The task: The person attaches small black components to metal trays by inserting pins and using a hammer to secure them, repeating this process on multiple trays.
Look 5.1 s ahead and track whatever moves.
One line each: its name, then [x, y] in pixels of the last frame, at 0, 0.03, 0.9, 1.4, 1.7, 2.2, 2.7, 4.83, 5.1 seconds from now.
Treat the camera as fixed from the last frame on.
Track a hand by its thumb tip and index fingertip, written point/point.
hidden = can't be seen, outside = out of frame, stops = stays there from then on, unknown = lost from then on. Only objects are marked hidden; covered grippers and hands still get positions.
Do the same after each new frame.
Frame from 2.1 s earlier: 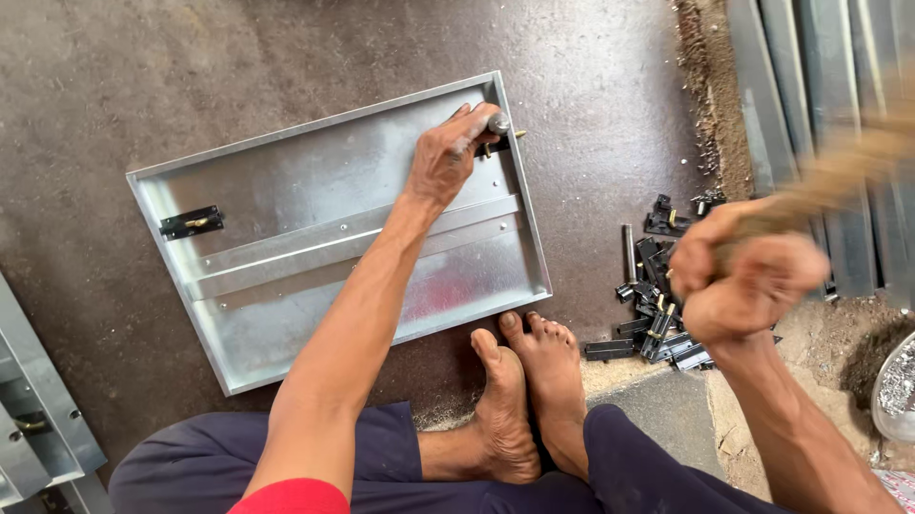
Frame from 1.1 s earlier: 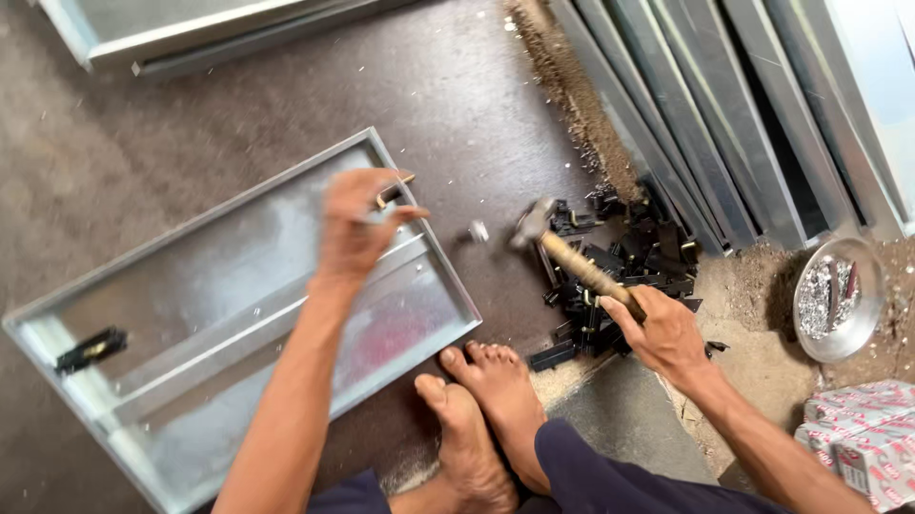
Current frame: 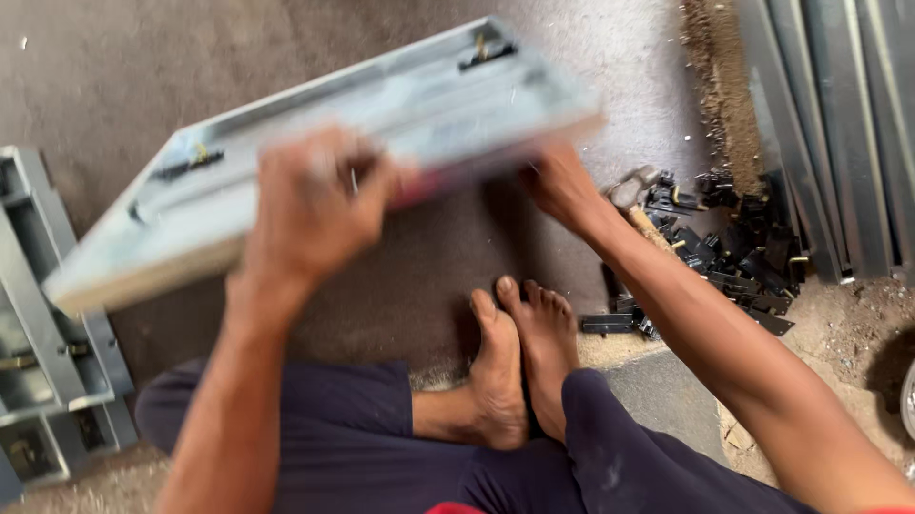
shiny metal tray with two black latches: [332, 157] [329, 153] [334, 127] [368, 193] [310, 132] [361, 198] [371, 192] stops
wooden-handled ball-peen hammer: [646, 228] [646, 228] [646, 228] [646, 228] [646, 228] [646, 228] [646, 228] [532, 159] [540, 153]
left hand: [408, 172]/[391, 176] [407, 148]/[385, 154] [416, 91]/[397, 109] [450, 257]/[431, 262] [394, 92]/[367, 124] [437, 220]/[414, 235] [449, 218]/[436, 230] [481, 109]/[448, 68] [481, 111]/[449, 71]
right hand: [535, 165]/[522, 156] [517, 149]/[508, 141] [500, 142]/[505, 128] [563, 183]/[561, 167] [503, 135]/[490, 111] [581, 212]/[578, 195] [534, 145]/[532, 131] [566, 219]/[572, 250] [571, 218]/[577, 252]

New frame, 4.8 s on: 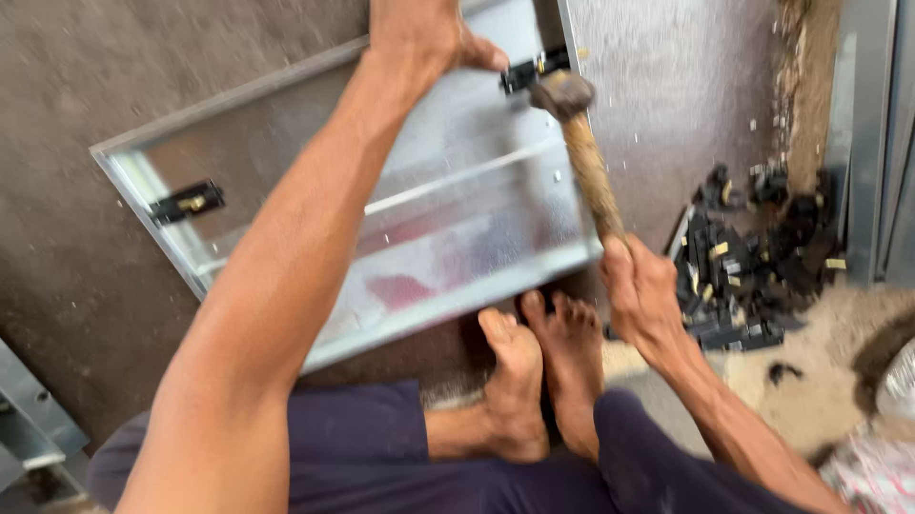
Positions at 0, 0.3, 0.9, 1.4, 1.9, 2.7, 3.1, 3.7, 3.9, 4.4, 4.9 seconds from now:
wooden-handled ball-peen hammer: [590, 174] [611, 176] [650, 162] [680, 175] [722, 159] [892, 231] [847, 235] [858, 246] outside [676, 191] [618, 198]
thin silver steel punch: [679, 233] [679, 233] [679, 233] [679, 233] hidden hidden [667, 259] [545, 95] [550, 97] [544, 93] outside
left hand: [505, 71]/[461, 2] [505, 74]/[463, 7] [500, 73]/outside [500, 78]/outside [502, 82]/outside [655, 243]/[663, 243] [650, 231]/[659, 228] [530, 91]/[538, 72] [522, 98]/[538, 81] [530, 97]/[541, 81] [529, 37]/outside
right hand: [614, 243]/[611, 270] [625, 247]/[620, 278] [637, 255]/[621, 272] [645, 260]/[623, 271] [662, 258]/[628, 271] [821, 308]/[761, 320] [784, 301]/[733, 314] [766, 313]/[711, 313] [814, 362]/[736, 330] [665, 254]/[652, 281] [637, 249]/[623, 280]

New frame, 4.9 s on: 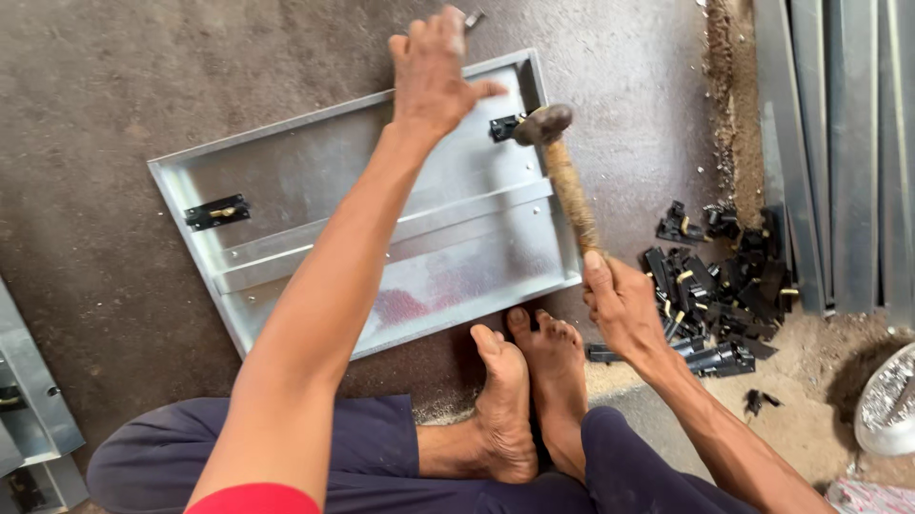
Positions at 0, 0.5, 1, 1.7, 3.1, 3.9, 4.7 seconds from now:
shiny metal tray with two black latches: [372, 214] [372, 214] [372, 214] [359, 222] outside outside hidden
dull galvanized metal tray: hidden hidden hidden hidden outside outside [311, 194]
wooden-handled ball-peen hammer: [569, 197] [606, 175] [841, 187] [668, 244] hidden [630, 282] [630, 282]
thin silver steel punch: [469, 23] [475, 33] [476, 27] [625, 248] hidden hidden hidden
left hand: [500, 85]/[461, 28] [497, 118]/[456, 30] [499, 121]/[460, 36] [524, 115]/[481, 80] outside [251, 232]/[246, 213] [411, 293]/[383, 285]
right hand: [601, 257]/[593, 290] [622, 251]/[611, 279] [647, 242]/[627, 249] [677, 302]/[695, 292] [9, 238]/[5, 204] [446, 55]/[405, 28] [659, 292]/[672, 275]

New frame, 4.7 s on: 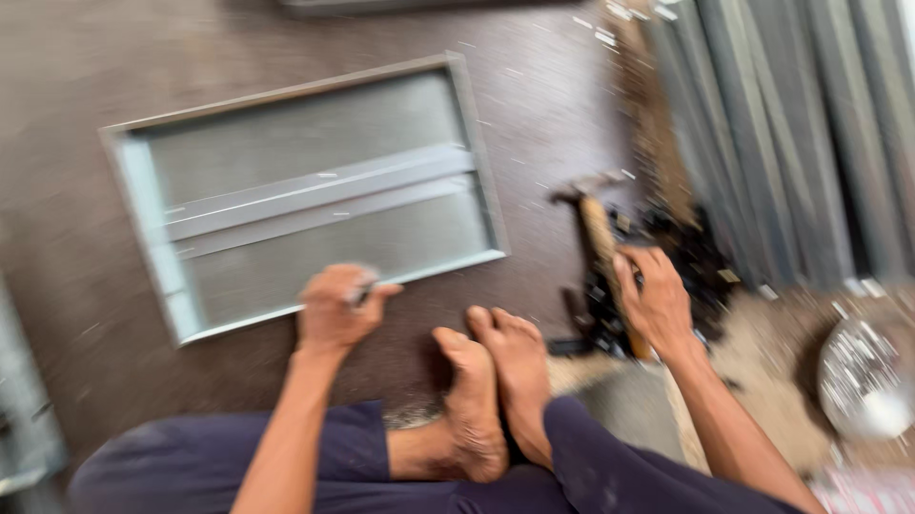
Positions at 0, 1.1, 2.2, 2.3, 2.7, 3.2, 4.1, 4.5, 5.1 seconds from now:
dull galvanized metal tray: [307, 197] [253, 213] [253, 213] [253, 213] [270, 216] [283, 198] stops
wooden-handled ball-peen hammer: [609, 264] [609, 264] [609, 264] [609, 264] [609, 264] [593, 237] [485, 232] [641, 228] [633, 256]
black latch with brass bolt: hidden [396, 227] [415, 227] [417, 227] [436, 216] [442, 209] stops
left hand: [399, 285]/[375, 284] [402, 234]/[397, 215] [411, 239]/[405, 223] [411, 237]/[407, 223] [429, 227]/[424, 212] [436, 225]/[425, 213] [434, 218]/[426, 215] [525, 279]/[548, 273] [472, 194]/[469, 162]
right hand: [619, 265]/[628, 249] [623, 169]/[628, 158] [452, 208]/[453, 194] [442, 228]/[455, 225] [452, 224]/[462, 224] [597, 281]/[620, 270] [517, 279]/[530, 300] [640, 284]/[630, 312] [628, 308]/[624, 324]

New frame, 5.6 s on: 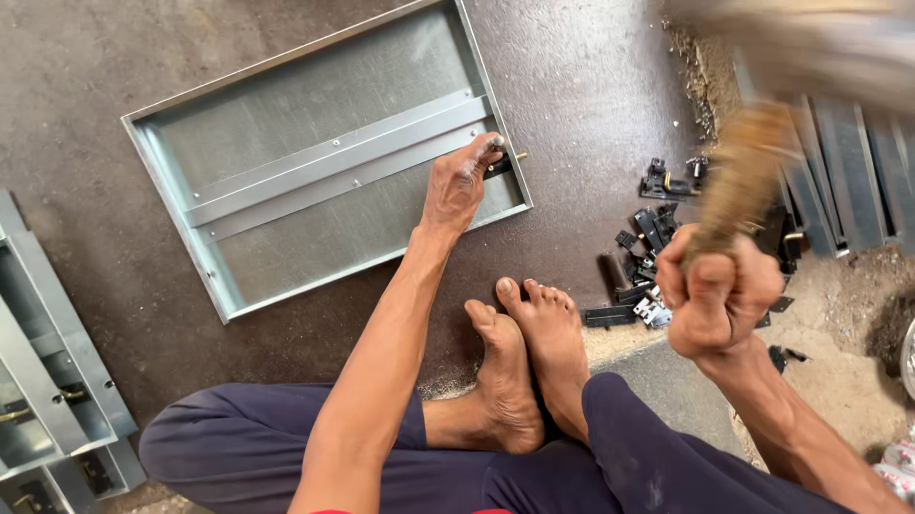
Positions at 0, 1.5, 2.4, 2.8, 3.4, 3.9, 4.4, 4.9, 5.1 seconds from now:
dull galvanized metal tray: [332, 160] [332, 160] [332, 160] [332, 160] [332, 160] [332, 160] [320, 143] [313, 149] [305, 150]
wooden-handled ball-peen hammer: [751, 164] [657, 223] [715, 155] [608, 211] [677, 253] [677, 253] [677, 253] [677, 253] [644, 232]
thick dark steel punch: [612, 274] [516, 146] [495, 140] [486, 132] [629, 289] stops
thin silver steel punch: [495, 144] [595, 237] stops
black latch with brass bolt: [496, 166] [496, 166] [496, 166] [496, 166] [496, 166] [496, 166] [498, 102] [489, 108] [483, 123]
left hand: [491, 155]/[500, 136] [523, 161]/[533, 138] [486, 147]/[496, 125] [492, 150]/[494, 125] [519, 220]/[471, 155] [494, 229]/[463, 193] [479, 190]/[453, 188] [475, 189]/[456, 180] [473, 206]/[459, 195]
right hand: [691, 264]/[660, 266] [677, 283]/[668, 317] [660, 257]/[643, 274] [629, 266]/[643, 277] [713, 115]/[719, 109] [727, 115]/[734, 120] [551, 193]/[562, 164] [549, 193]/[564, 162] [638, 259]/[668, 231]

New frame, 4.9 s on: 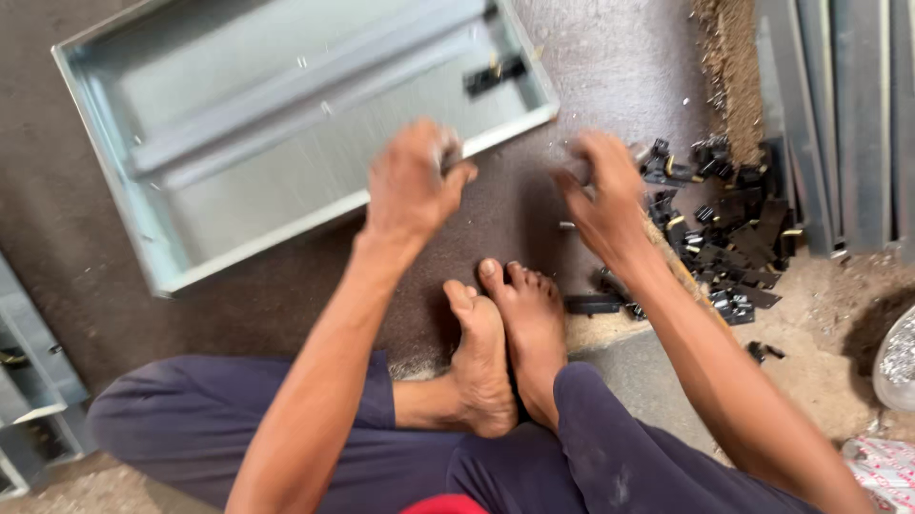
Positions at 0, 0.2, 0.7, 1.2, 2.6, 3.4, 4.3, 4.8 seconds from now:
wooden-handled ball-peen hammer: [672, 257] [643, 224] [627, 181] [553, 171] [722, 166] [822, 111] [738, 84] [628, 191]
left hand: [472, 161]/[453, 150] [469, 180]/[455, 167] [471, 182]/[462, 172] [473, 174]/[463, 162] [472, 89]/[447, 74] [470, 79]/[447, 65] [467, 75]/[448, 60] [484, 81]/[461, 68]
right hand: [550, 173]/[569, 141] [634, 251]/[668, 225] [629, 267]/[638, 258] [565, 235]/[574, 256] [609, 257]/[602, 265] [627, 230]/[613, 250] [635, 228]/[614, 226] [638, 261]/[638, 286]

